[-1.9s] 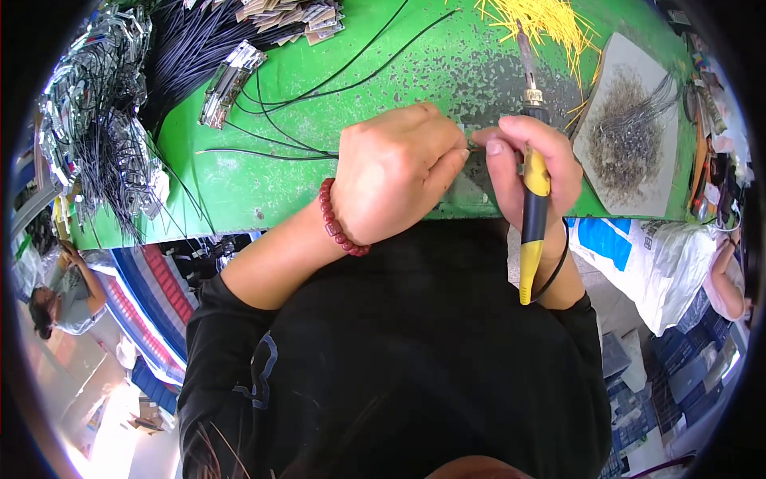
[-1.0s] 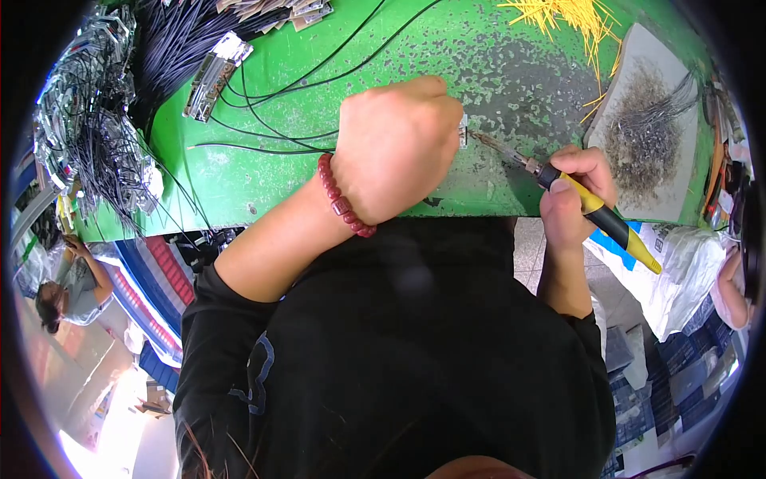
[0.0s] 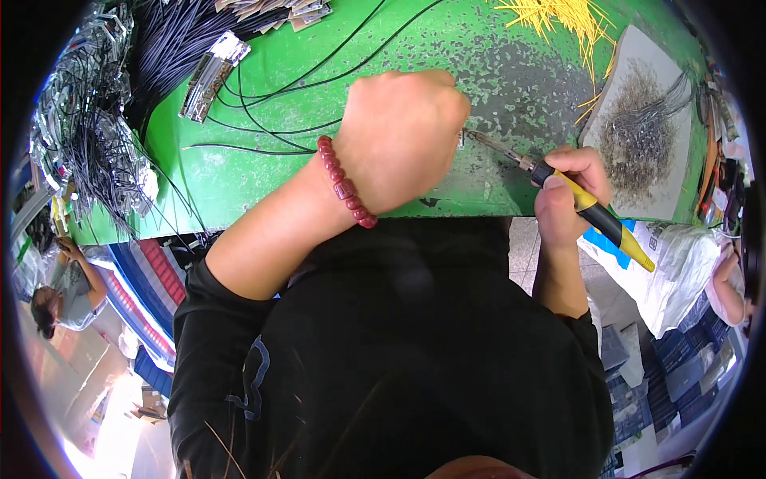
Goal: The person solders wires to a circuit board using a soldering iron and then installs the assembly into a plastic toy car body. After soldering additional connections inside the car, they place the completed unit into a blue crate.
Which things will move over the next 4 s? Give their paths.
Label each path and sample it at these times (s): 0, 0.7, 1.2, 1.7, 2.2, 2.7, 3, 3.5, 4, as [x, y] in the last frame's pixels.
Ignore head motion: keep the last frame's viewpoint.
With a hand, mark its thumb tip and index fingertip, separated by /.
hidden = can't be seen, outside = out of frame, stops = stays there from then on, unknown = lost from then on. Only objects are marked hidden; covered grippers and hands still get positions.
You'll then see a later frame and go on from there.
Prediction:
yellow and black soldering iron: [572, 194] [580, 195] [590, 157] [488, 6] [593, 127] [573, 158] [565, 157] [495, 143] [479, 131]
black wires with LED strips: [281, 91] [281, 91] [281, 91] [271, 96] [274, 121] [274, 126] [277, 126] [264, 130] [290, 116]
left hand: [443, 117]/[434, 123] [445, 117]/[434, 122] [439, 88]/[432, 71] outside [451, 112]/[456, 102] [454, 117]/[452, 114] [451, 119]/[450, 115] [428, 142]/[429, 135] [438, 134]/[440, 130]
right hand: [547, 175]/[551, 163] [568, 177]/[567, 161] [549, 111]/[554, 83] [471, 0]/outside [501, 91]/[544, 48] [503, 122]/[546, 104] [500, 120]/[542, 94] [480, 143]/[464, 118] [458, 137]/[451, 105]

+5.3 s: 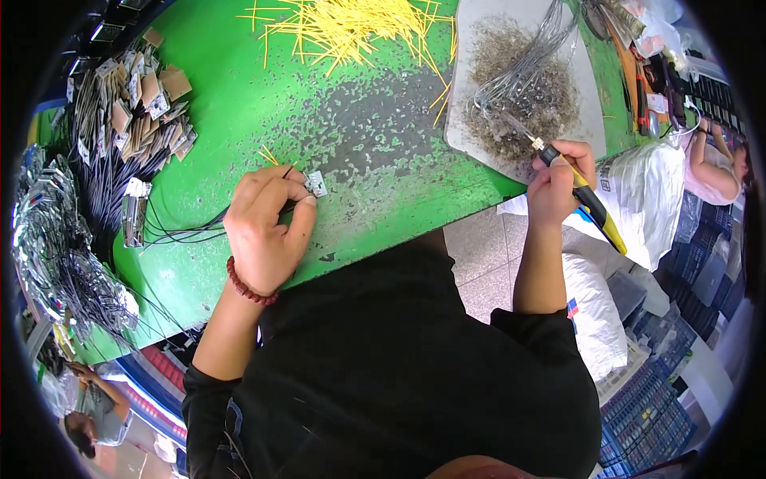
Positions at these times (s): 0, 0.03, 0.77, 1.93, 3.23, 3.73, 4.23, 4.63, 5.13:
yellow and black soldering iron: [571, 180] [570, 180] [460, 208] [447, 209] [442, 212] [414, 189] [359, 147] [372, 171] [377, 183]
right hand: [554, 156]/[553, 141] [556, 157]/[555, 142] [439, 205]/[439, 182] [424, 208]/[429, 185] [419, 210]/[428, 184] [387, 193]/[391, 133] [321, 150]/[304, 116] [335, 177]/[320, 145] [339, 172]/[323, 149]

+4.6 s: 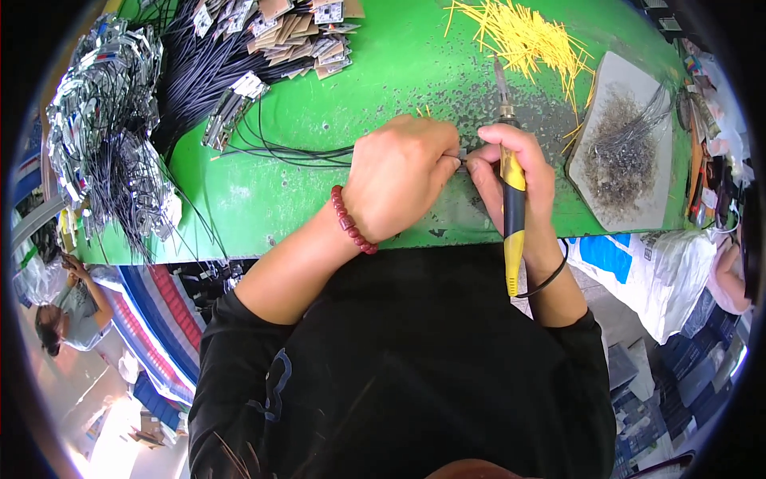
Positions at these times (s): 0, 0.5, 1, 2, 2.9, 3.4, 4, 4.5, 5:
yellow and black soldering iron: [512, 171] [518, 183] [509, 180] [618, 239] [626, 234] [553, 225] stops
black wires with LED strips: [314, 153] [314, 155] [312, 154] [298, 156] [301, 154] [313, 155] stops
left hand: [449, 161]/[443, 156] [444, 163]/[444, 156] [444, 165]/[443, 158] [432, 161]/[431, 160] [438, 162]/[434, 161] [439, 163]/[436, 162] unknown
right hand: [471, 162]/[480, 130] [480, 159]/[489, 135] [470, 160]/[473, 134] [620, 227]/[620, 207] [626, 223]/[629, 213] [534, 213]/[542, 199] [530, 215]/[539, 199] [542, 217]/[550, 202] [537, 212]/[547, 196]

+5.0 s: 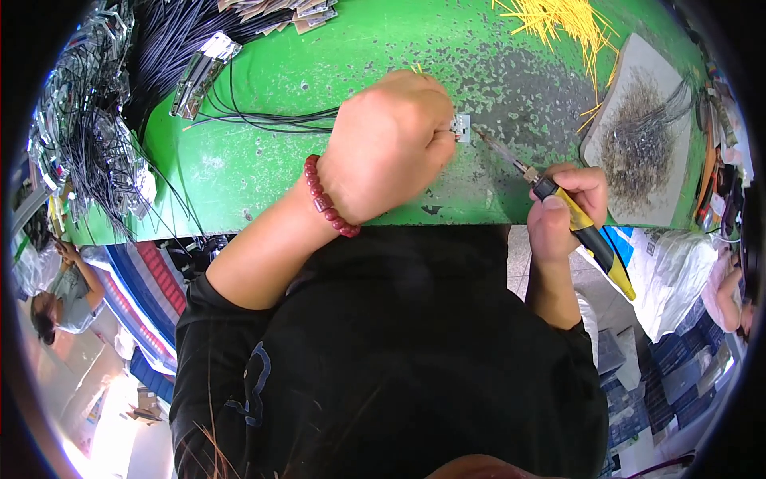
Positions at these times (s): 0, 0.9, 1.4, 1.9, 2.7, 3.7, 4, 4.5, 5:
yellow and black soldering iron: [565, 208] [562, 204] [560, 202] [557, 200] [569, 196] [542, 168] [548, 162] [547, 158] [539, 158]
small white circuit board: [461, 128] [463, 127] [462, 126] [461, 124] [461, 118] [447, 137] stops
black wires with LED strips: [293, 119] [294, 119] [293, 120] [290, 120] [271, 113] [315, 140] stops
right hand: [548, 196]/[559, 178] [544, 190]/[556, 176] [541, 190]/[554, 176] [535, 190]/[548, 174] [537, 161]/[546, 124] [514, 120]/[518, 101] [523, 115]/[526, 99] [522, 109]/[525, 91] [516, 114]/[523, 96]

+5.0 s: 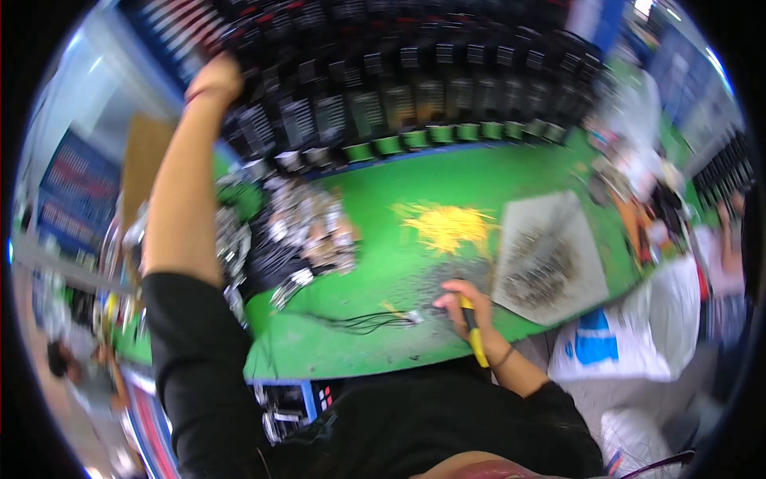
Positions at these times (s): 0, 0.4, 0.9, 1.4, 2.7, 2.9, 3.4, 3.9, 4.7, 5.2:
yellow and black soldering iron: [468, 315] [626, 199] [609, 84] [656, 105] [447, 239] [413, 238] [410, 251] [404, 244] [432, 319] [458, 317]
black plastic toy car body: [574, 93] [574, 93] [577, 85] [605, 96] [365, 260] [353, 263] [372, 260] [370, 256] [372, 270] [372, 270]
left hand: [237, 69]/[235, 65] [248, 77]/[234, 43] [553, 99]/[578, 93] [552, 90]/[576, 77] [303, 271]/[308, 245] [304, 277]/[304, 255] [349, 287]/[344, 266] [391, 305]/[394, 301] [402, 316]/[401, 312] [414, 318]/[412, 315]
right hand: [449, 297]/[449, 287] [620, 164]/[613, 157] [592, 66]/[613, 73] [645, 83]/[662, 92] [430, 225]/[411, 203] [392, 227]/[371, 216] [406, 247]/[393, 243] [399, 243]/[394, 238] [422, 326]/[416, 310] [431, 319]/[438, 298]

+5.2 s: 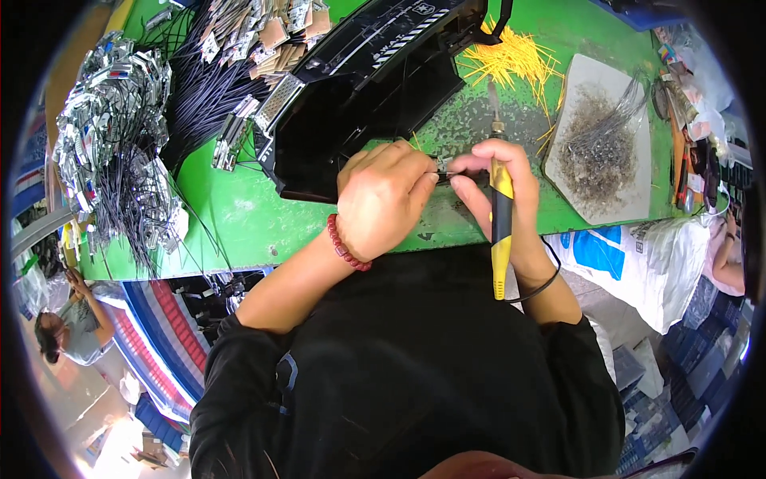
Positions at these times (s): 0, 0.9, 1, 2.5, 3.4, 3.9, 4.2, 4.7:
yellow and black soldering iron: [500, 186] [508, 187] [508, 186] [515, 194] [471, 179] [509, 186] [630, 233] [623, 219]
right hand: [454, 180]/[474, 150] [467, 170]/[482, 153] [466, 171]/[482, 153] [479, 173]/[487, 160] [455, 177]/[452, 151] [475, 175]/[486, 146] [630, 222]/[618, 189] [617, 200]/[619, 194]

